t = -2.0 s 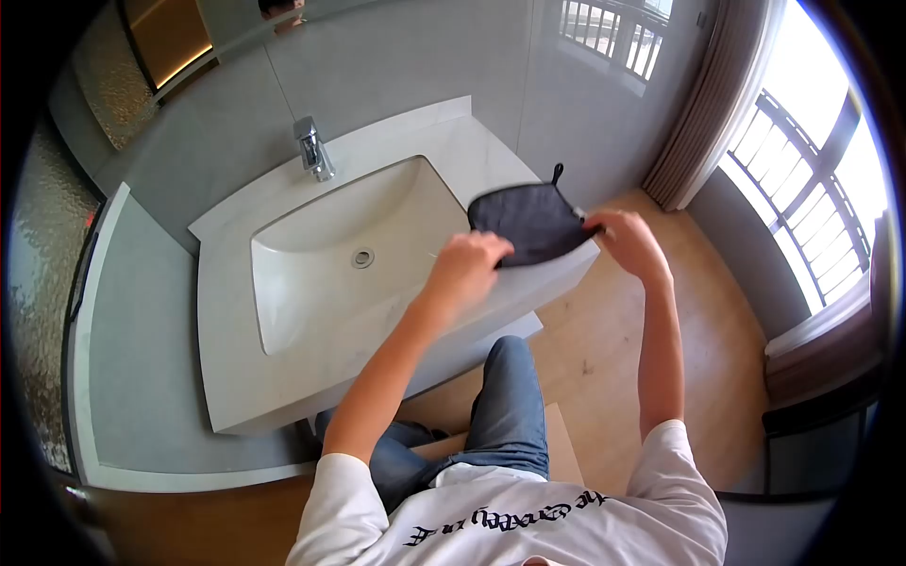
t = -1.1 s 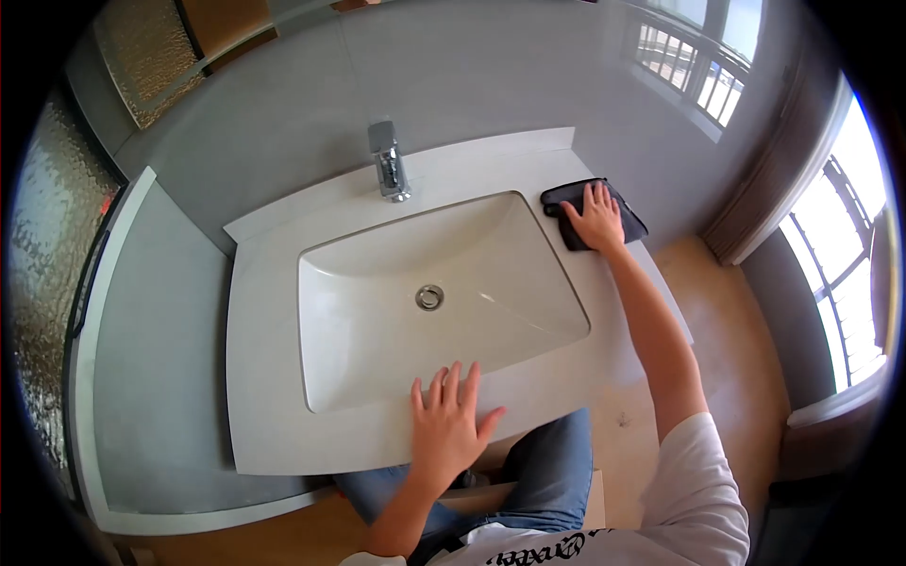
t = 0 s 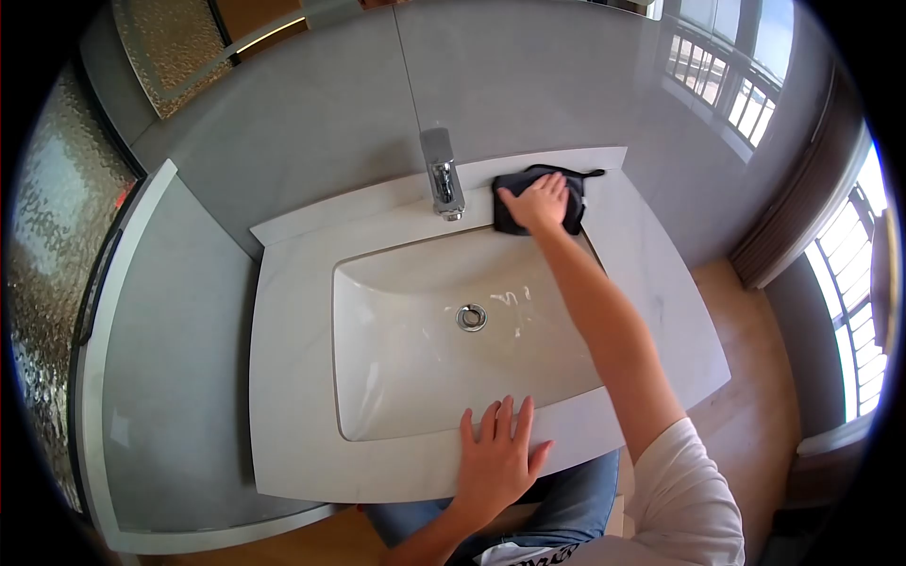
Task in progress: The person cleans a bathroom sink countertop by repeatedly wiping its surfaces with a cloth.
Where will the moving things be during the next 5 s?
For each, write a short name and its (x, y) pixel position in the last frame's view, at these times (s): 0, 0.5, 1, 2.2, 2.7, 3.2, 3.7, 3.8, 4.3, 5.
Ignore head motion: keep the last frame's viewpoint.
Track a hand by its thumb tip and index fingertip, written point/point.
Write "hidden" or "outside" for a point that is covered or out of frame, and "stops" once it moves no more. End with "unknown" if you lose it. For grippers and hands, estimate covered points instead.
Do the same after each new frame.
dark gray cleaning cloth: (539, 201) (571, 200) (427, 257) (294, 264) (269, 452) (262, 357) (275, 288) (266, 339) (282, 396) (290, 337)
left hand: (545, 443)/(525, 403) (543, 442)/(526, 405) (358, 470)/(324, 439) (334, 460)/(323, 443) (325, 483)/(314, 470) (275, 473)/(256, 454) (279, 485)/(278, 466) (277, 486)/(271, 467) (278, 489)/(254, 470) (280, 485)/(275, 467)
right hand: (500, 191)/(550, 173) (549, 192)/(566, 180) (404, 260)/(415, 234) (273, 276)/(272, 253) (274, 486)/(253, 471) (247, 383)/(253, 364) (252, 311)/(260, 299) (247, 364)/(258, 353) (283, 428)/(259, 394) (274, 360)/(265, 325)

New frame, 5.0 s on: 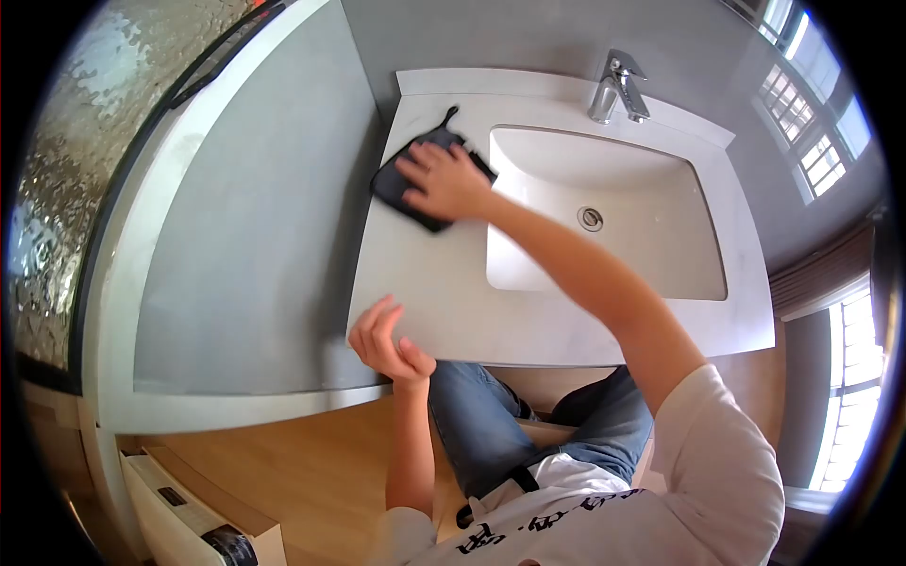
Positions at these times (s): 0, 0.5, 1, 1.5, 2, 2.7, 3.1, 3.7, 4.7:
dark gray cleaning cloth: (432, 178) (484, 303) (605, 332) (691, 334) (735, 323) (708, 331) (726, 337) (751, 331) (718, 165)
left hand: (405, 331)/(400, 309) (473, 323)/(450, 285) (594, 350)/(583, 299) (593, 366)/(611, 295) stops
right hand: (407, 197)/(402, 161) (446, 357)/(434, 300) (574, 359)/(589, 298) (668, 364)/(699, 302) (723, 331)/(741, 293) (685, 327)/(719, 302) (722, 338)/(733, 322) (741, 327)/(766, 322) (696, 145)/(726, 150)

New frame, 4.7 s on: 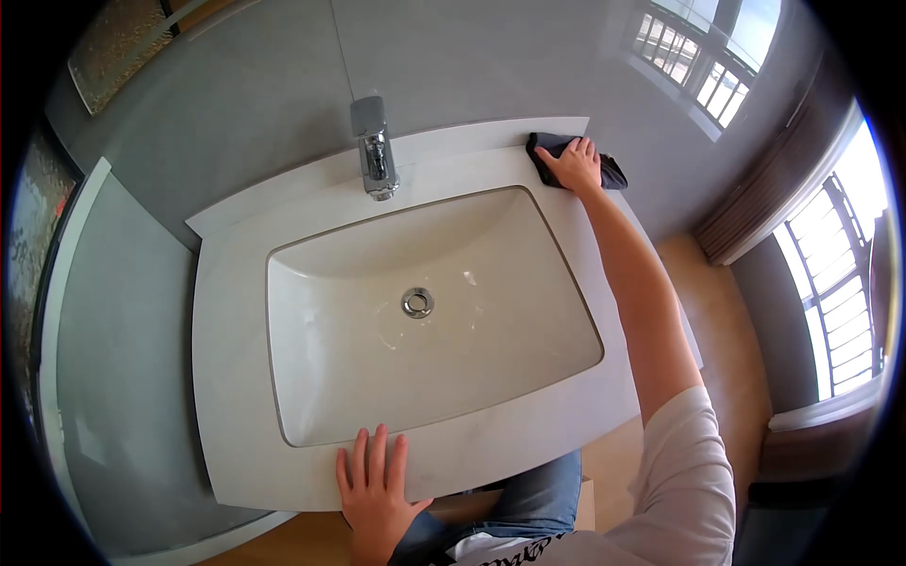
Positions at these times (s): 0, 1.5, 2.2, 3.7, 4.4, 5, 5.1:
dark gray cleaning cloth: (575, 161) (638, 328) (550, 161) (479, 454) (569, 417) (564, 188) (511, 178)
right hand: (536, 151)/(581, 138) (603, 346)/(638, 289) (503, 148)/(559, 137) (448, 488)/(451, 444) (540, 455)/(573, 391) (529, 176)/(571, 163) (475, 177)/(505, 155)

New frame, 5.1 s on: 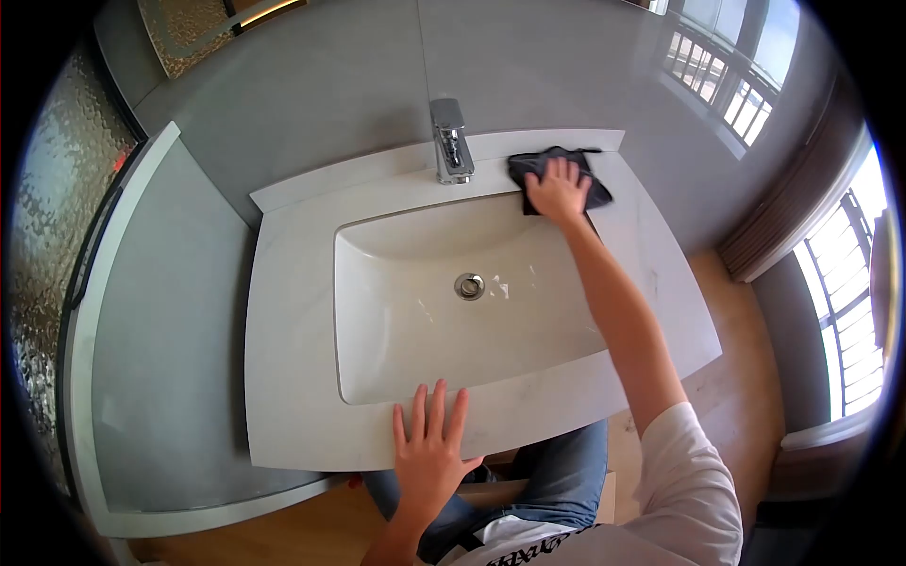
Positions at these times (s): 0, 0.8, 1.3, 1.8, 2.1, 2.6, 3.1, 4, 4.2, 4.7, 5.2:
dark gray cleaning cloth: (558, 181) (586, 171) (652, 282) (510, 426) (508, 421) (570, 395) (357, 447) (304, 319) (303, 354) (310, 402) (311, 263)
left hand: (474, 457)/(463, 394) (472, 462)/(463, 395) (479, 451)/(463, 395) (488, 453)/(452, 404) (472, 445)/(454, 426) (548, 469)/(549, 435) (353, 473)/(322, 456) (334, 307)/(296, 285) (330, 353)/(293, 326) (337, 405)/(293, 375) (339, 254)/(302, 237)
right hand: (528, 177)/(553, 160) (550, 165)/(585, 149) (636, 283)/(648, 254) (480, 467)/(479, 419) (483, 461)/(479, 411) (562, 399)/(570, 362) (434, 525)/(403, 498) (449, 437)/(455, 398) (452, 438)/(456, 399) (455, 439)/(459, 401) (590, 361)/(615, 326)

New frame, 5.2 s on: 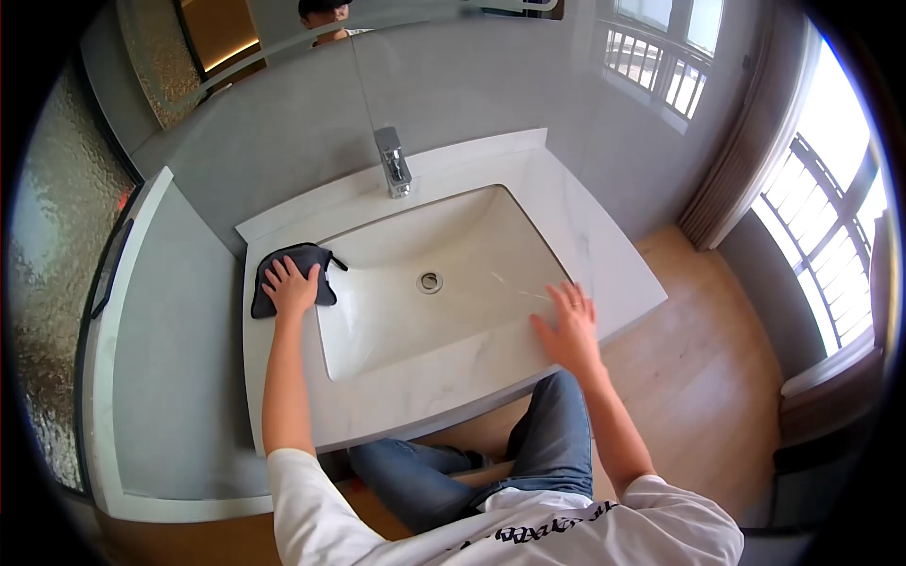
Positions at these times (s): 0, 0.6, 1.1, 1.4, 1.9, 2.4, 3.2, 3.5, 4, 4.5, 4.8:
dark gray cleaning cloth: (293, 279) (308, 239) (389, 217) (434, 202) (516, 180) (507, 175) (592, 321) (599, 305) (595, 307) (566, 331) (578, 318)
left hand: (315, 267)/(283, 258) (325, 225)/(301, 219) (406, 203)/(384, 198) (447, 206)/(436, 187) (534, 174)/(538, 177) (534, 174)/(526, 157) (624, 344)/(621, 299) (630, 308)/(613, 269) (621, 319)/(603, 276) (598, 351)/(575, 302) (606, 342)/(585, 290)
right hand: (535, 320)/(551, 287) (577, 288)/(600, 267) (577, 288)/(600, 266) (577, 289)/(599, 266) (576, 291)/(598, 265) (576, 293)/(596, 267) (624, 283)/(618, 271) (632, 263)/(629, 254) (639, 246)/(635, 240) (625, 251)/(626, 240) (624, 250)/(627, 240)

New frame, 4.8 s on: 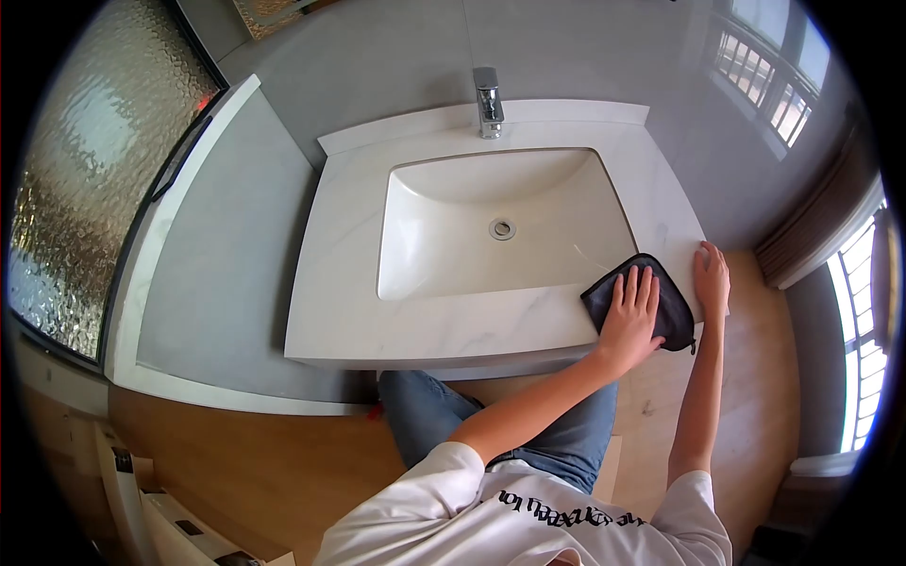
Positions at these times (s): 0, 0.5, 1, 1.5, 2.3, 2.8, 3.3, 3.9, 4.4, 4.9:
dark gray cleaning cloth: (638, 304) (424, 334) (352, 285) (350, 307) (374, 162) (475, 152) (527, 145) (619, 146) (659, 248) (622, 154)
left hand: (658, 339)/(653, 277) (456, 353)/(415, 300) (375, 271)/(333, 254) (374, 311)/(341, 290) (392, 152)/(361, 152) (499, 146)/(472, 136) (539, 147)/(527, 127) (629, 148)/(631, 139) (672, 277)/(677, 243) (636, 157)/(624, 132)

